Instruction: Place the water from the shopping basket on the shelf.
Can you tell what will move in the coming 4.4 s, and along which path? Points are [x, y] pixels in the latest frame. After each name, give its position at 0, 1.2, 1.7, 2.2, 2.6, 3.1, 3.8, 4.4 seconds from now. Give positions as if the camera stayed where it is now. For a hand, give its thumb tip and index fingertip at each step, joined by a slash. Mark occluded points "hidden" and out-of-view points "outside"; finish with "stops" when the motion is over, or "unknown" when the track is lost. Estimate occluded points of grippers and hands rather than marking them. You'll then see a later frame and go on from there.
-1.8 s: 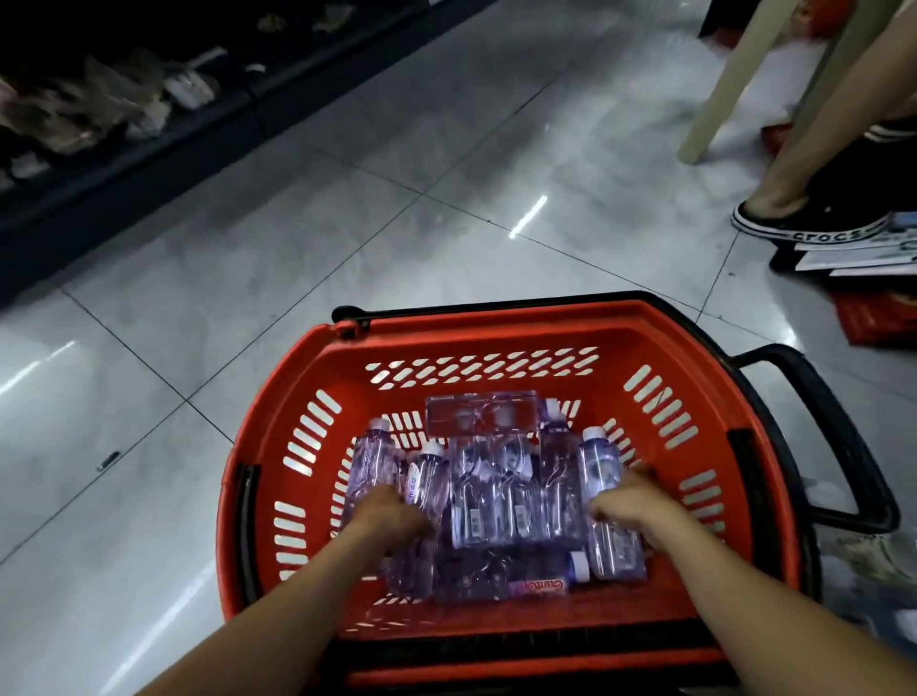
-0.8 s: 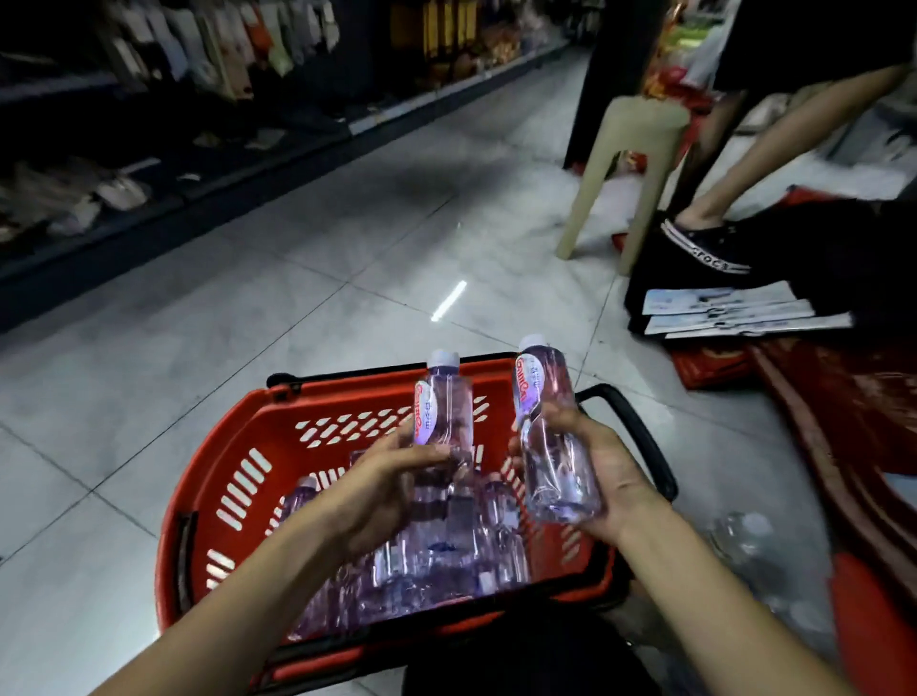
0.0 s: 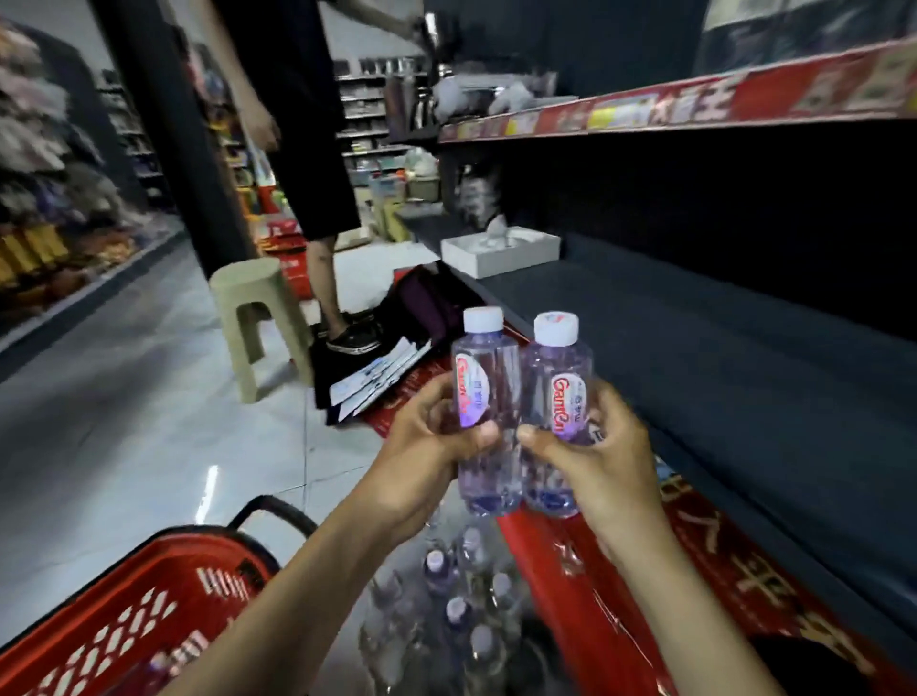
Ganten water bottle: [486, 412] [799, 412] [802, 412] [775, 410] stops
Ganten water bottle: [555, 413] [885, 456] [889, 453] [871, 467] stops
left hand: [493, 443]/[489, 394] [784, 468]/[788, 392] [790, 468]/[788, 391] [437, 422]/[442, 370] [40, 627]/[43, 572] outside outside outside
right hand: [514, 437]/[547, 386] [825, 502]/outside [791, 515]/outside [469, 483]/[494, 440] [257, 554]/[242, 528] [118, 691]/[108, 693] outside outside

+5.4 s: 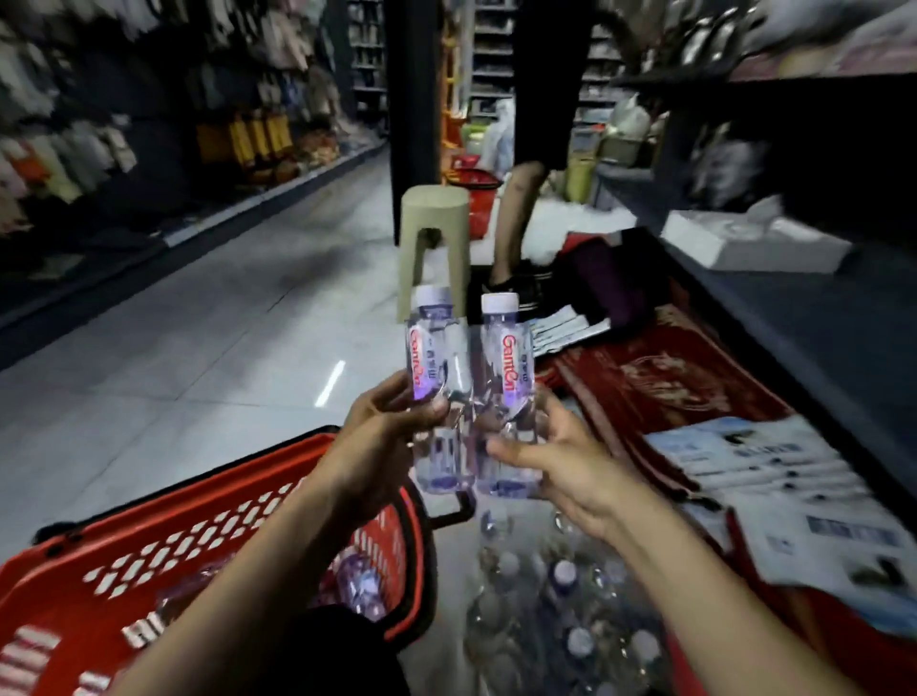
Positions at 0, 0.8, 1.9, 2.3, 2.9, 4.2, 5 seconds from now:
Ganten water bottle: [437, 390] outside outside outside stops
Ganten water bottle: [506, 395] outside outside outside stops
Ganten water bottle: hidden hidden hidden hidden hidden [224, 649] [241, 521]
Ganten water bottle: hidden hidden hidden hidden hidden [265, 622] [304, 503]
left hand: [456, 418]/[454, 381] outside outside [856, 487]/[854, 434] [340, 450]/[338, 404] [240, 632]/[238, 641] [259, 535]/[271, 510]
right hand: [484, 453]/[494, 398] outside outside [835, 618]/[916, 552] [483, 469]/[482, 415] [268, 646]/[268, 620] [291, 508]/[288, 503]

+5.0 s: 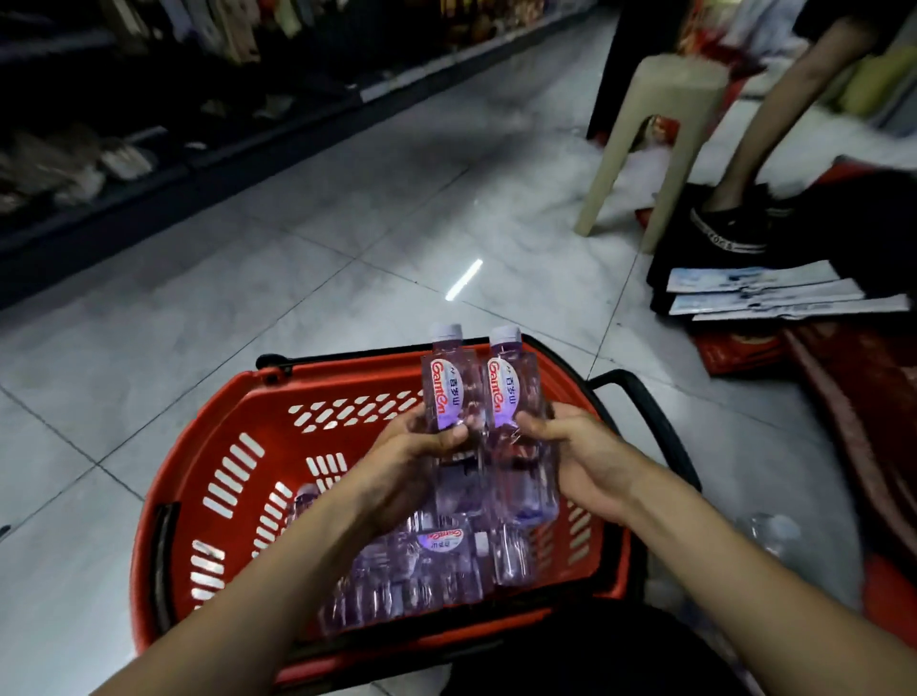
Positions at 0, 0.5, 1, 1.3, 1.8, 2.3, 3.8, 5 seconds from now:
Ganten water bottle: [456, 423] [712, 322] outside hidden outside outside outside outside
Ganten water bottle: [519, 426] [804, 354] outside hidden hidden hidden hidden hidden
left hand: [471, 446]/[480, 420] [711, 372]/[722, 312] outside unknown
right hand: [509, 429]/[494, 416] [774, 369]/[761, 324] outside unknown

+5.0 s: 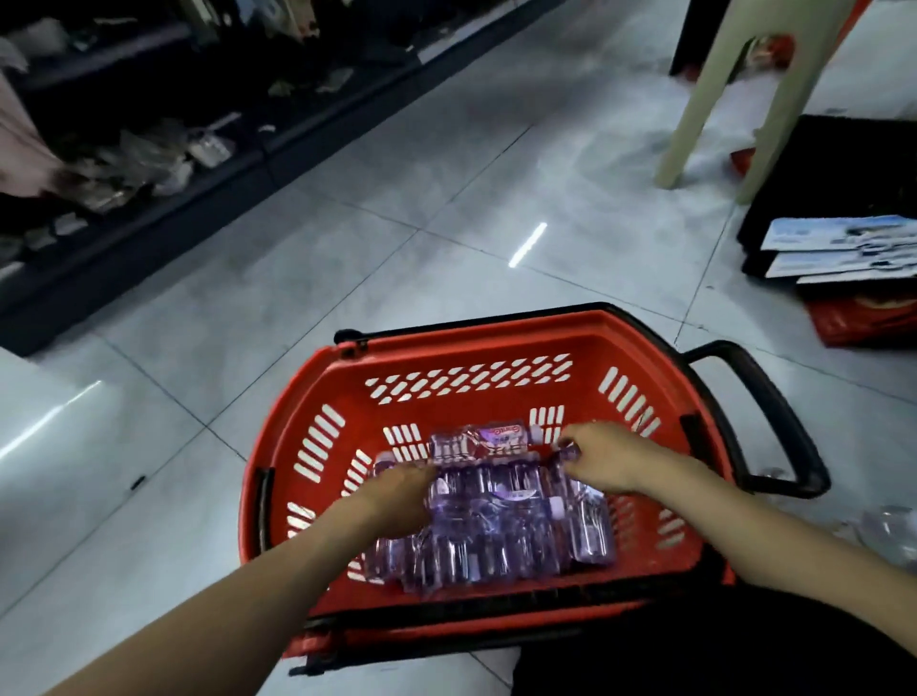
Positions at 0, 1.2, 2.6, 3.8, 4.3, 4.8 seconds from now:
Ganten water bottle: [490, 515] [458, 497] [638, 348] hidden hidden hidden
Ganten water bottle: [586, 517] [564, 496] [734, 361] hidden hidden hidden
left hand: [431, 510]/[439, 473] [472, 529]/[467, 512] [640, 392]/[644, 344] unknown
right hand: [565, 465]/[560, 447] [542, 518]/[561, 512] [683, 397]/[701, 332] unknown

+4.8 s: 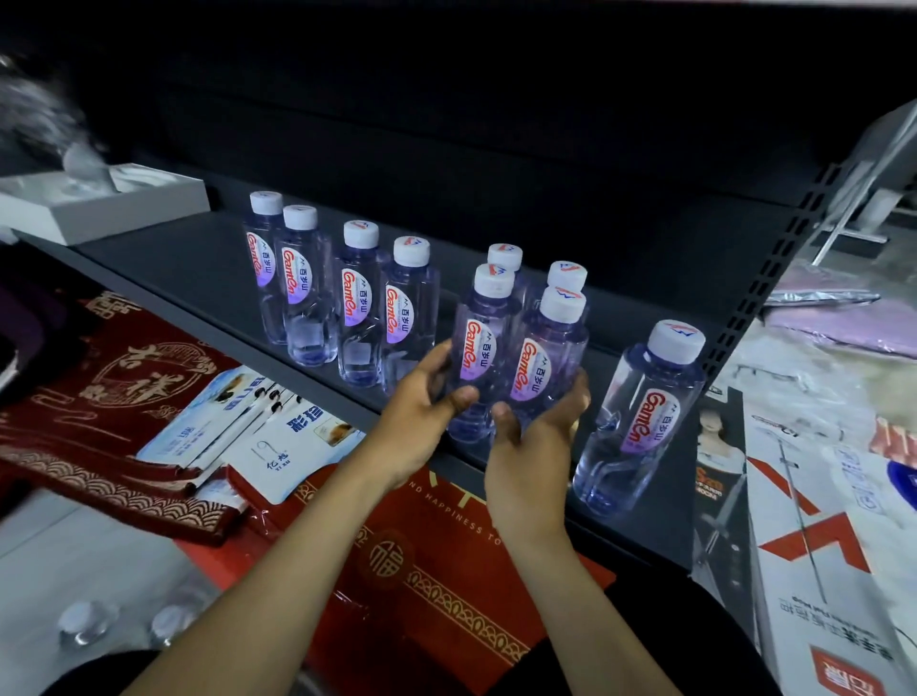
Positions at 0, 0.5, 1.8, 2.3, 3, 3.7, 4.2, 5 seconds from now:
left hand: [469, 393]/[471, 343] [456, 421]/[450, 359] unknown
right hand: [500, 406]/[571, 358] [467, 487]/[544, 420] unknown

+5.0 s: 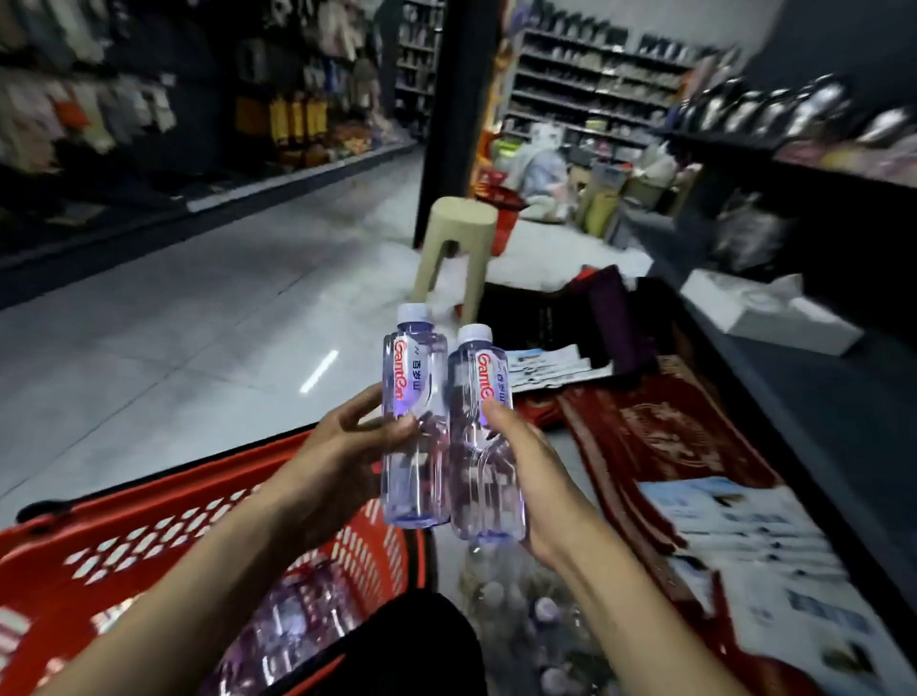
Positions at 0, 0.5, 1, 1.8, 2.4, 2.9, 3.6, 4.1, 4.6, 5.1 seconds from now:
Ganten water bottle: [415, 416] outside hidden hidden hidden hidden hidden hidden hidden hidden
Ganten water bottle: [484, 433] outside hidden hidden hidden hidden hidden hidden hidden hidden
Ganten water bottle: hidden hidden hidden hidden hidden hidden hidden [161, 695] [192, 672] [228, 618]
Ganten water bottle: [273, 650] [273, 650] [273, 650] [273, 650] [273, 650] [273, 650] [273, 650] [273, 650] [290, 637] [294, 601]
left hand: [427, 427]/[433, 389] outside unknown
right hand: [468, 407]/[453, 413] outside unknown

